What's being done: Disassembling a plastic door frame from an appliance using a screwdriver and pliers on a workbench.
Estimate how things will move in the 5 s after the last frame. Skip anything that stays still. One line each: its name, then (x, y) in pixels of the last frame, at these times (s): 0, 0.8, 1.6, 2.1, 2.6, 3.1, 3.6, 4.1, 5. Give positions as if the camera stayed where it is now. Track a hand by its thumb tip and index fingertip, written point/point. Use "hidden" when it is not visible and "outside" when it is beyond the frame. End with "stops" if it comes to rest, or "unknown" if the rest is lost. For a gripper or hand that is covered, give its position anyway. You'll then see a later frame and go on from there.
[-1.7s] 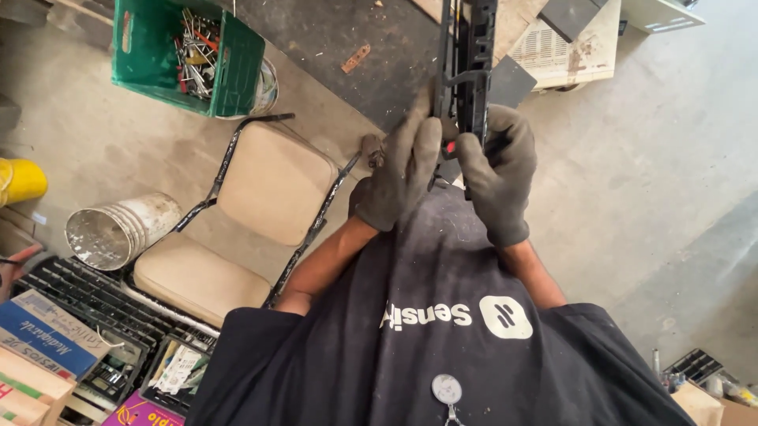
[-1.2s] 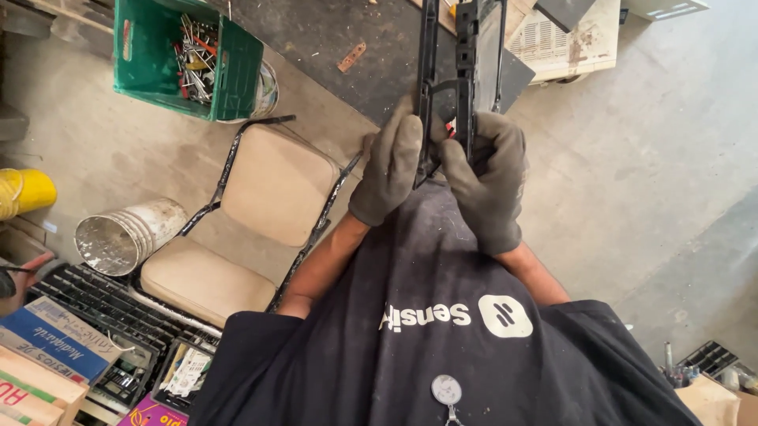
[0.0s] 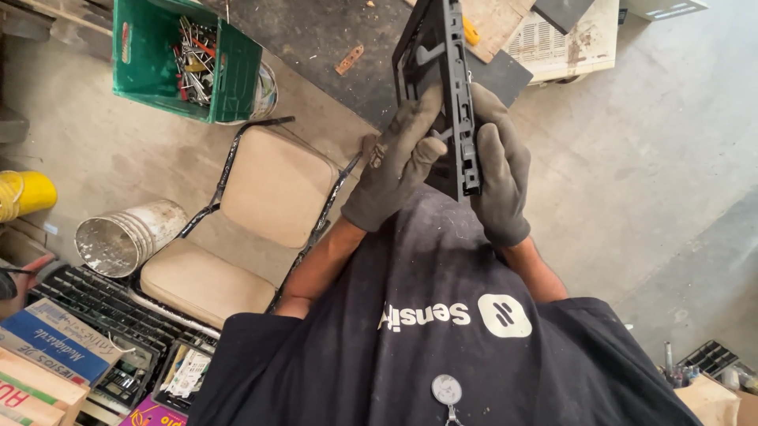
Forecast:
black microwave door with mesh window: (438, 92) (433, 74) (427, 93) (422, 103) (415, 106) (408, 108) (401, 117) (400, 119) (394, 80)
left hand: (464, 147)/(436, 92) (396, 78)/(344, 37) (373, 40)/(382, 51) (361, 48)/(353, 29) outside (374, 90)/(346, 63) (359, 107)/(349, 95) (359, 170)/(349, 155) (343, 98)/(340, 72)
right hand: (488, 125)/(461, 85) (497, 127)/(498, 59) outside (495, 9)/(492, 2) (482, 1)/(471, 2) (457, 97)/(455, 90) (444, 100)/(444, 103) (457, 149)/(467, 138) (461, 91)/(458, 59)

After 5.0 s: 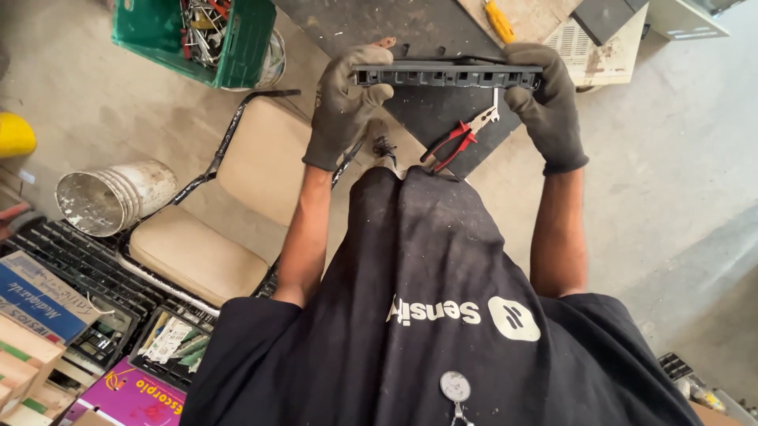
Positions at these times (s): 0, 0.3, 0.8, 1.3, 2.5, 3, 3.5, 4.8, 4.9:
black microwave door with mesh window: (445, 76) (447, 62) (451, 38) (413, 48) (405, 74) (395, 70) (390, 68) (405, 65) (405, 65)
left hand: (391, 88)/(388, 59) (397, 75)/(386, 49) (420, 47)/(439, 22) (437, 69)/(431, 34) (364, 85)/(348, 63) (320, 65)/(322, 48) (453, 93)/(445, 62) (295, 41)/(292, 55) (340, 61)/(308, 37)
right hand: (515, 98)/(513, 62) (516, 74)/(512, 47) (512, 51)/(511, 21) (459, 70)/(475, 27) (442, 80)/(437, 57) (445, 85)/(456, 61) (464, 89)/(483, 65) (482, 79)/(487, 60) (482, 74)/(487, 56)

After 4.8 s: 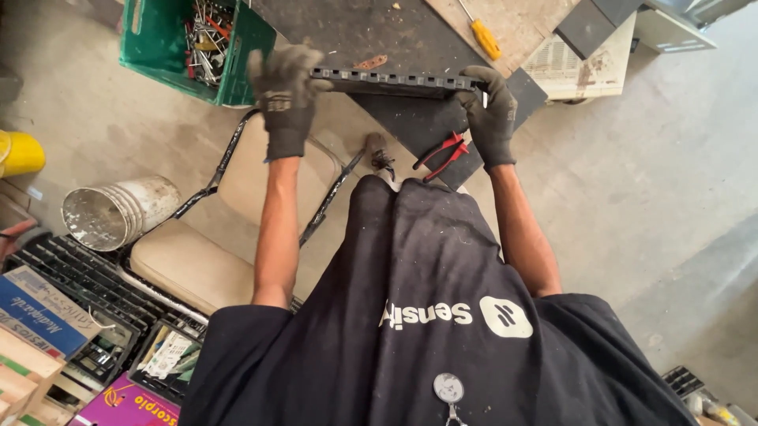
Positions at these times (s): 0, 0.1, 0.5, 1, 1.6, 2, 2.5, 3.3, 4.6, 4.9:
black microwave door with mesh window: (388, 83) (389, 83) (380, 102) (387, 105) (416, 94) (416, 101) (442, 140) (396, 137) (384, 121) (424, 129)
left hand: (285, 63)/(283, 77) (329, 81)/(298, 59) (291, 94)/(276, 81) (312, 146)/(307, 119) (294, 58)/(288, 92) (280, 51)/(292, 85) (290, 189)/(315, 171) (225, 112)/(237, 111) (255, 96)/(286, 98) (254, 102)/(288, 108)
right hand: (463, 94)/(466, 76) (463, 89)/(465, 73) (476, 119)/(474, 94) (467, 133)/(479, 102) (522, 96)/(517, 109) (499, 130)/(530, 82) (579, 134)/(596, 98) (537, 137)/(528, 114) (502, 150)/(511, 160) (607, 142)/(552, 106)

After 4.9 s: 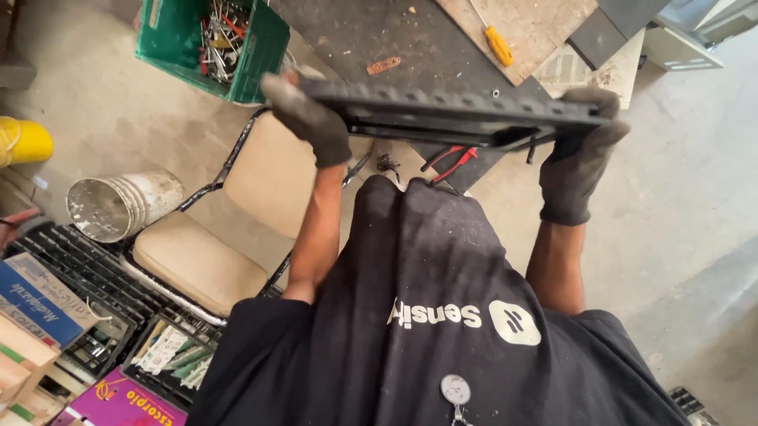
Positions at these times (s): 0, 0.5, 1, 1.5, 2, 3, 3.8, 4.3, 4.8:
black microwave door with mesh window: (441, 118) (476, 133) (464, 94) (468, 114) (455, 132) (438, 148) (434, 139) (491, 71) (463, 98)
left hand: (271, 83)/(304, 92) (359, 177)/(408, 143) (327, 55)/(351, 81) (373, 84)/(373, 61) (373, 94)/(362, 75) (374, 139)/(357, 140) (368, 141)/(363, 142) (431, 166)/(420, 166) (400, 88)/(416, 73)
right hand: (626, 137)/(569, 103) (668, 117)/(619, 142) (626, 92)/(597, 61) (612, 99)/(589, 87) (584, 90)/(568, 85) (540, 153)/(542, 142) (551, 140)/(560, 125) (547, 80)/(556, 59) (551, 126)/(561, 114)

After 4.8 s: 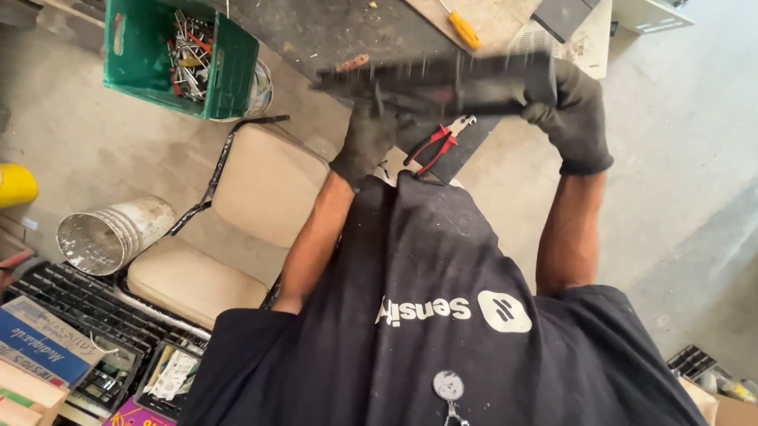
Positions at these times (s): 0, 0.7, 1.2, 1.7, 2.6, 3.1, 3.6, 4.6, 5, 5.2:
black microwave door with mesh window: (436, 89) (485, 63) (466, 75) (417, 65) (408, 77) (381, 75) (352, 76) (330, 92) (365, 96) (381, 93)
left hand: (373, 87)/(387, 70) (411, 71)/(425, 75) (399, 73)/(410, 83) (371, 91)/(387, 80) (360, 104)/(365, 86) (359, 120)/(360, 99) (347, 140)/(340, 122) (333, 81)/(328, 82) (322, 84)/(355, 83) (321, 76)/(356, 102)
right hand: (526, 105)/(534, 92) (582, 73)/(592, 51) (576, 89)/(561, 80) (487, 143)/(502, 126) (486, 110)/(497, 112) (481, 116)/(480, 123) (457, 123)/(458, 141) (416, 141)/(423, 159) (438, 133)/(433, 160) (441, 131)/(448, 153)

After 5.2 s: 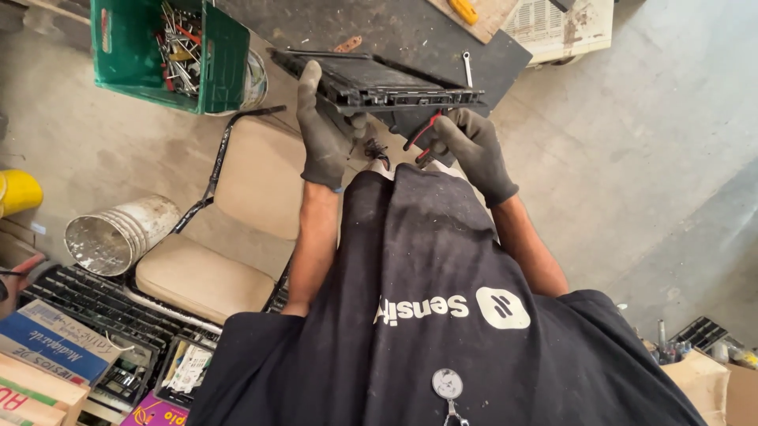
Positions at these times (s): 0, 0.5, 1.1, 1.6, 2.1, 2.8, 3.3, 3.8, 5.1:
black microwave door with mesh window: (373, 80) (375, 64) (361, 51) (333, 28) (314, 6) outside outside outside outside
left hand: (310, 67)/(349, 91) (342, 71)/(304, 33) (315, 27)/(316, 32) outside outside outside outside outside outside
right hand: (437, 117)/(445, 139) (426, 96)/(421, 118) (397, 84)/(394, 104) (463, 79)/(464, 80) (473, 27)/(473, 38) outside outside (421, 3)/outside (458, 12)/outside

